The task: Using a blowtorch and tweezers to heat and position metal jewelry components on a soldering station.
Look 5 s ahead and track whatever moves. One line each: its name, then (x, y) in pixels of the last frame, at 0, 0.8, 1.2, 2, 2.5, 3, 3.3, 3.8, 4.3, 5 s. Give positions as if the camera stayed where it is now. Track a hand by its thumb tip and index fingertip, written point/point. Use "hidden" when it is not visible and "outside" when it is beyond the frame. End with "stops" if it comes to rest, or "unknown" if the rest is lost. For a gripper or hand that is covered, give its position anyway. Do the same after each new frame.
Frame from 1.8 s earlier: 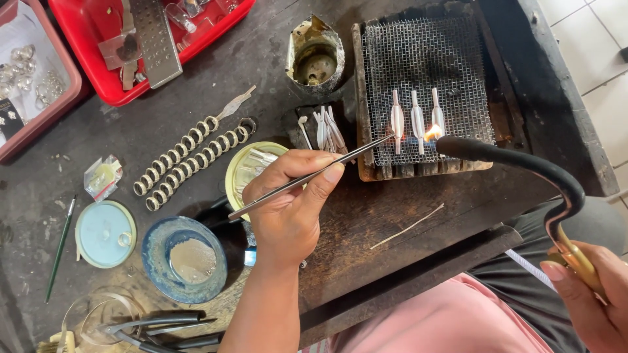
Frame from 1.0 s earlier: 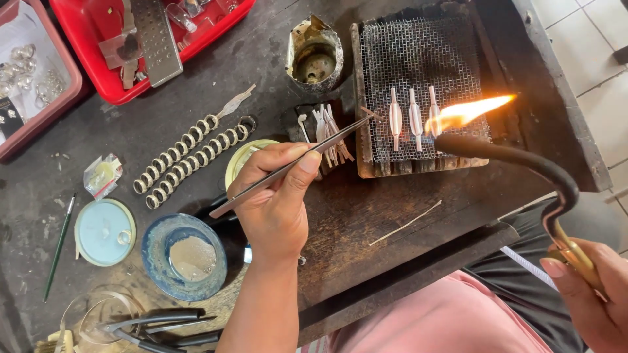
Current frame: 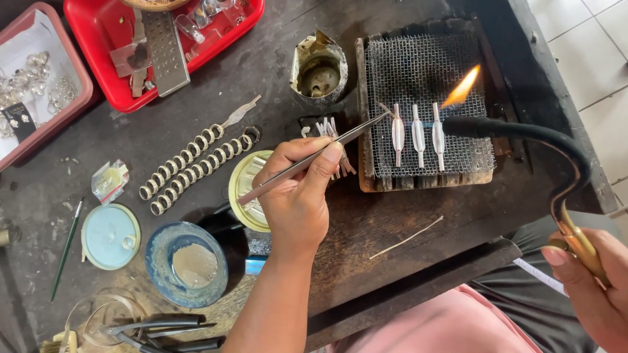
steel tweezers: (312, 159) (313, 159) (294, 173) (259, 236) (279, 251) (304, 201) (317, 176) (320, 172) (274, 187) (250, 214)
black and brass blowtorch: (577, 165) (596, 162) (570, 173) (557, 185) (537, 195) outside outside (620, 127) (588, 113) (619, 163)
short solder strip: (388, 111) (388, 111) (371, 114) (354, 183) (347, 226) stops
leaf-shaped silver ring blank: (397, 134) (397, 134) (397, 134) (397, 134) (397, 134) (397, 134) (397, 134) (397, 134) (352, 133) (339, 153)
left hand: (335, 151)/(328, 147) (337, 151)/(328, 146) (313, 165)/(306, 162) (284, 223)/(281, 226) (306, 241)/(304, 247) (321, 196)/(322, 184) (332, 169)/(329, 163) (339, 165)/(336, 159) (290, 177)/(285, 175) (265, 202)/(261, 191)
right hand: (549, 254)/(546, 250) (559, 255)/(556, 246) (547, 262)/(548, 252) (551, 278)/(559, 264) (546, 284)/(555, 271) (580, 267)/(575, 265) (582, 260)/(576, 263) (576, 258)/(570, 258) (574, 255)/(573, 275) (564, 262)/(559, 272)

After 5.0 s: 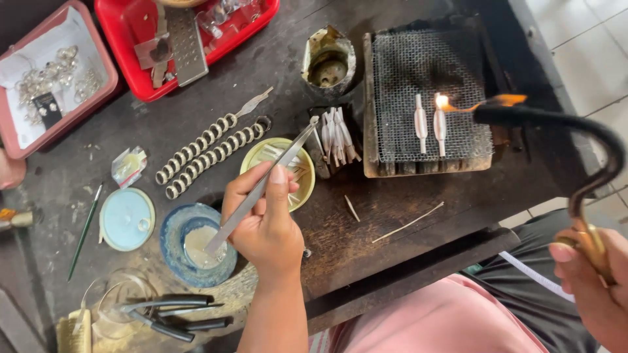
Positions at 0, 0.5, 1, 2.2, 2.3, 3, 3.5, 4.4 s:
steel tweezers: (262, 186) (273, 200) (278, 200) (383, 246) (384, 244) (338, 166) (346, 147) (349, 145)
black and brass blowtorch: (612, 151) (557, 182) (588, 172) hidden hidden outside outside outside
left hand: (276, 175)/(272, 166) (293, 182)/(284, 173) (300, 183)/(289, 173) (403, 232)/(390, 229) (405, 231)/(391, 228) (347, 163)/(350, 152) (363, 141)/(358, 136) (366, 139)/(364, 134)
right hand: (560, 247)/(557, 258) (549, 269)/(555, 268) (562, 264)/(567, 262) (569, 234)/(564, 231) (569, 234)/(564, 231) (609, 228)/(596, 230) (591, 210)/(581, 222) (585, 228)/(580, 232)

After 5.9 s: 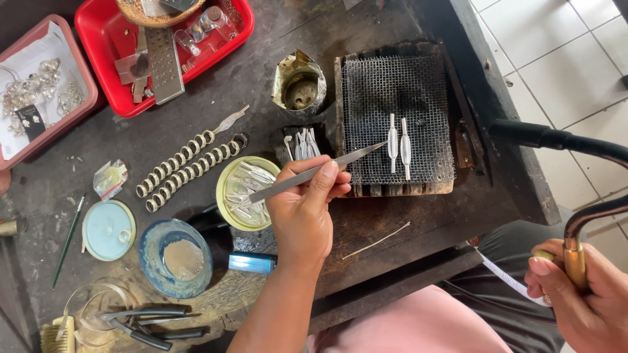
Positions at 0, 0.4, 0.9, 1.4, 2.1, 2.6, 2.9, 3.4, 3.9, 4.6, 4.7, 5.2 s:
steel tweezers: (317, 171) (237, 189) (228, 201) (339, 212) (335, 207) (332, 192) (331, 189) (335, 185) (297, 189) (223, 208) (225, 201) (236, 261)
black and brass blowtorch: (608, 150) (542, 128) (556, 133) (530, 118) (587, 146) (595, 151) (597, 152) (600, 152) (556, 137) (548, 136) (547, 136) (542, 136)
leaf-shaped silver ring blank: (392, 143) (308, 144) (312, 160) hidden hidden hidden hidden hidden hidden hidden hidden hidden
leaf-shaped silver ring blank: (405, 148) (405, 148) (405, 148) (405, 148) (405, 148) (405, 148) (405, 148) (406, 146) (376, 133) (307, 162) stops
left hand: (330, 166)/(331, 162) (250, 181)/(248, 177) (253, 188)/(254, 182) (354, 211)/(351, 197) (350, 204)/(346, 190) (342, 190)/(344, 183) (341, 187)/(342, 180) (345, 184)/(346, 176) (304, 186)/(305, 180) (237, 203)/(231, 189) (241, 196)/(234, 182) (255, 245)/(246, 236)
right hand: (538, 259)/(535, 269) (542, 257)/(535, 277) (543, 262)/(535, 281) (541, 253)/(537, 265) (537, 263)/(529, 280) (537, 264)/(529, 284) (537, 265)/(530, 283) (539, 264)/(533, 284) (542, 264)/(536, 288) (546, 258)/(542, 254) (547, 261)/(542, 256) (533, 265)/(527, 279)

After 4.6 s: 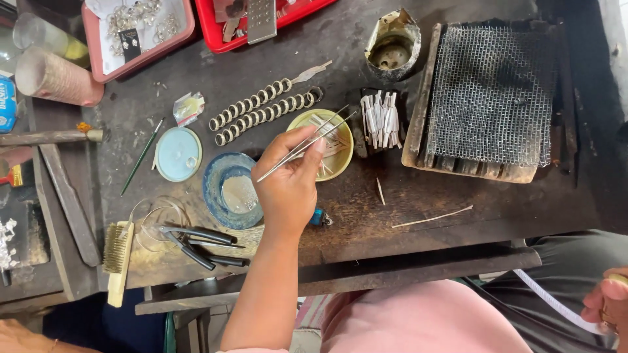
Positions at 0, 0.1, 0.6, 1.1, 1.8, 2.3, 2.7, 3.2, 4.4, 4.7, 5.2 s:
steel tweezers: (305, 145) (308, 139) (315, 192) (383, 258) (370, 268) (406, 282) (382, 257) (371, 230) (378, 233) stops
small flux applicator stick: (364, 118) (364, 118) (364, 118) (364, 118) (364, 118) (364, 118) (364, 118) (364, 118) (364, 118) (368, 127) (377, 82)
left hand: (321, 143)/(316, 130) (325, 138)/(321, 123) (336, 182)/(329, 171) (394, 257)/(388, 247) (381, 263)/(375, 258) (407, 280)/(411, 278) (385, 259)/(385, 249) (382, 229)/(374, 222) (386, 231)/(384, 226) (392, 233)/(384, 225) (391, 233)/(387, 226)
right hand: (608, 283)/(604, 279) (610, 285)/(604, 280) (600, 281)/(587, 295) outside (503, 261)/(512, 236) (471, 334)/(455, 302) (372, 110)/(382, 128) (365, 92)/(365, 107) (379, 81)/(379, 98) (375, 91)/(375, 108) (391, 53)/(403, 68)

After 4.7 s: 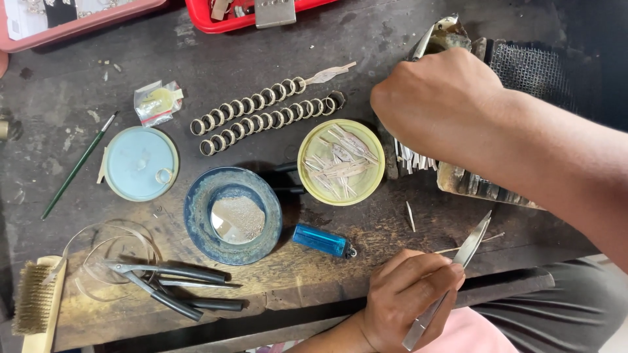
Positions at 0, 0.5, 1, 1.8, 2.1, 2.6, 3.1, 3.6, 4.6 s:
steel tweezers: (448, 281) (450, 282) (461, 280) (455, 284) (476, 306) outside outside outside (549, 276)
small flux applicator stick: (396, 143) (413, 94) (426, 58) stops
left hand: (459, 279)/(461, 274) (463, 281)/(465, 276) (475, 285)/(473, 276) (462, 290)/(460, 273) (478, 323)/(485, 308) (433, 319)/(430, 307) (440, 303)/(438, 295) (432, 296)/(431, 287) (431, 311)/(422, 297)
right hand: (428, 107)/(424, 126) (466, 66)/(469, 85) (501, 5)/(500, 31) (504, 283)/(490, 250) (484, 286)/(469, 262) outside (600, 258)/(616, 258) (594, 246)/(597, 241) (540, 291)/(558, 268)

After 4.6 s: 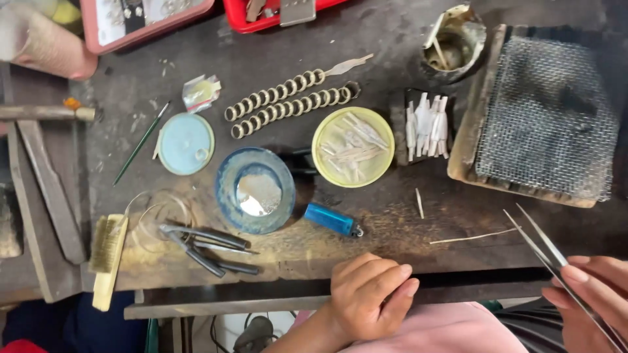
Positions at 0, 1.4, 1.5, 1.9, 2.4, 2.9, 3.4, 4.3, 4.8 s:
steel tweezers: (564, 275) (357, 150) (356, 150) (375, 208) (435, 194) (434, 188) outside outside (582, 229)
leaf-shaped silver ring blank: hidden (320, 148) (322, 149) (344, 167) (356, 173) (352, 175) (499, 161) (508, 134) (513, 139)
left hand: (413, 280)/(409, 270) (356, 250)/(355, 248) (357, 250)/(355, 249) (358, 253)/(357, 250) (363, 256)/(362, 253) (367, 255)/(368, 252) (397, 266)/(398, 256) (402, 263)/(403, 254) (402, 260)/(401, 252)
right hand: (554, 289)/(573, 266) (334, 151)/(335, 146) (333, 150)/(333, 148) (369, 217)/(355, 198) (427, 182)/(429, 193) (412, 181)/(411, 197) outside/(623, 218) (607, 181)/(606, 194) (607, 228)/(593, 223)

